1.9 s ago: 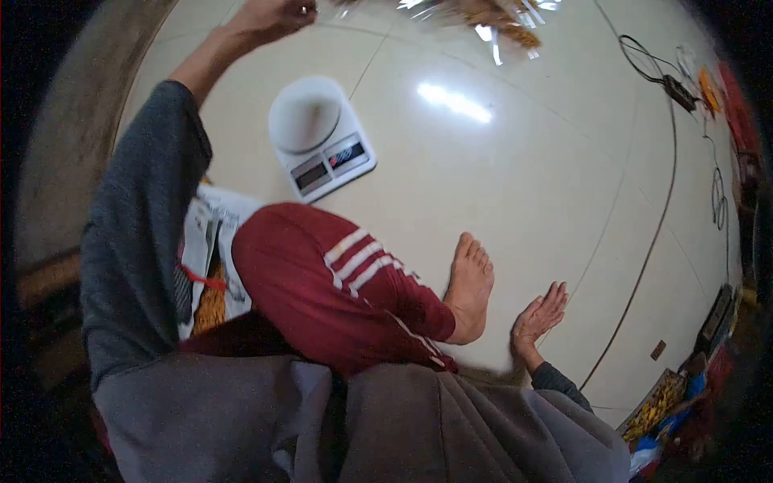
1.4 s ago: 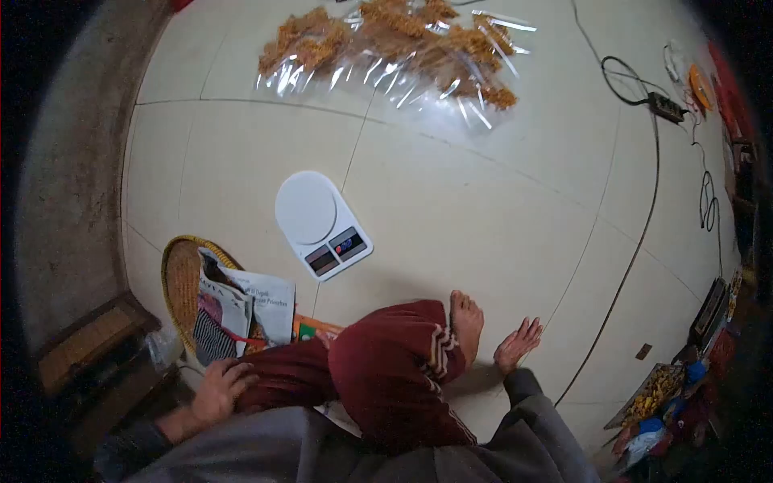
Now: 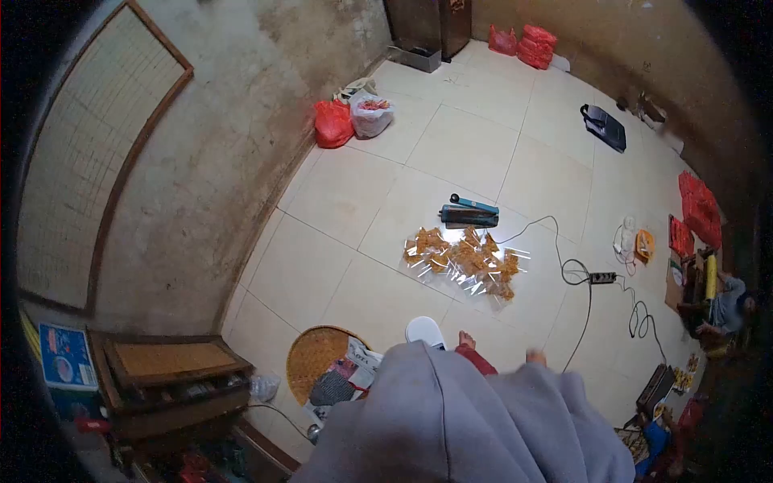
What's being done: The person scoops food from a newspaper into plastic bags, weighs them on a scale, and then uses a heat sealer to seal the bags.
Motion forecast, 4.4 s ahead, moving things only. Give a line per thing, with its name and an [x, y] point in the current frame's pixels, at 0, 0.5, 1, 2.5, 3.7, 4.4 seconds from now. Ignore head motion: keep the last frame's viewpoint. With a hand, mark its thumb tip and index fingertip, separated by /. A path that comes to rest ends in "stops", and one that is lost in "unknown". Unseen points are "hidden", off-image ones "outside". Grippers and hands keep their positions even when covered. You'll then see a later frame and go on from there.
left hand: [346, 367]/[344, 361] [308, 307]/[309, 304] [317, 207]/[322, 206] [374, 114]/[382, 117] [444, 164]/[453, 163] [450, 155]/[458, 157]
right hand: [523, 347]/[526, 350] [450, 256]/[453, 252] [434, 266]/[440, 270] [345, 165]/[345, 169] [421, 255]/[423, 258] [421, 192]/[421, 197]

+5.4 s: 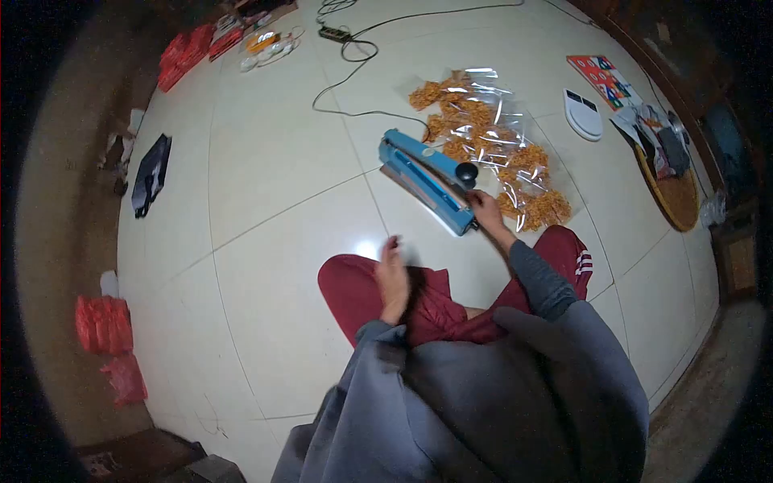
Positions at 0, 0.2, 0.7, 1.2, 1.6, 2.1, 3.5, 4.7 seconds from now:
blue heat sealer: [426, 181] [429, 180] [431, 177] [425, 180] [422, 189] [425, 202] [441, 202] [441, 202]
clear plastic bag of orange snacks: [464, 150] [464, 150] [464, 150] [464, 150] [464, 150] [464, 150] [517, 194] [468, 260]
left hand: [393, 253]/[391, 242] [451, 214]/[453, 206] unknown
right hand: [470, 193]/[471, 194] [478, 185]/[469, 195] [484, 177]/[475, 195] [473, 183]/[473, 197] [466, 204]/[465, 212] [470, 202]/[473, 207] [563, 163]/[553, 161] [503, 255]/[500, 246]

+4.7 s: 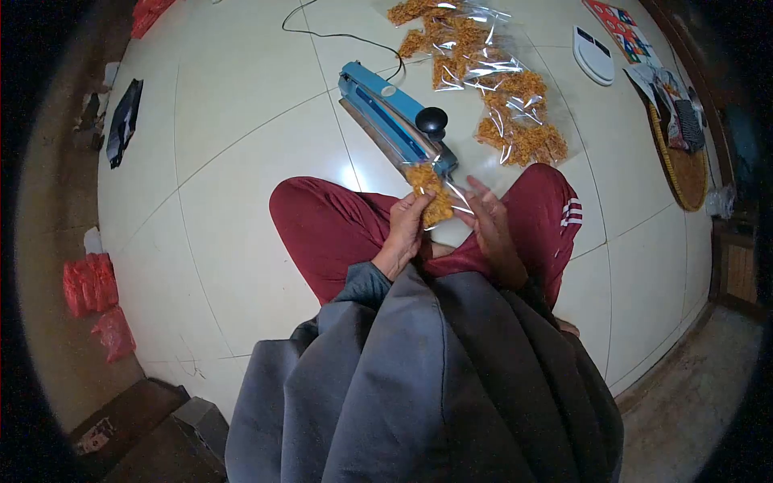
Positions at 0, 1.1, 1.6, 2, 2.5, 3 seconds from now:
blue heat sealer: [394, 122] [378, 121] stops
clear plastic bag of orange snacks: [432, 193] [294, 139] [302, 136] stops
left hand: [428, 191]/[432, 187] [296, 138]/[302, 135] [300, 136]/[307, 130] stops
right hand: [475, 192]/[474, 180] [419, 115]/[416, 93] [431, 132]/[410, 106] [430, 133]/[409, 109] stops

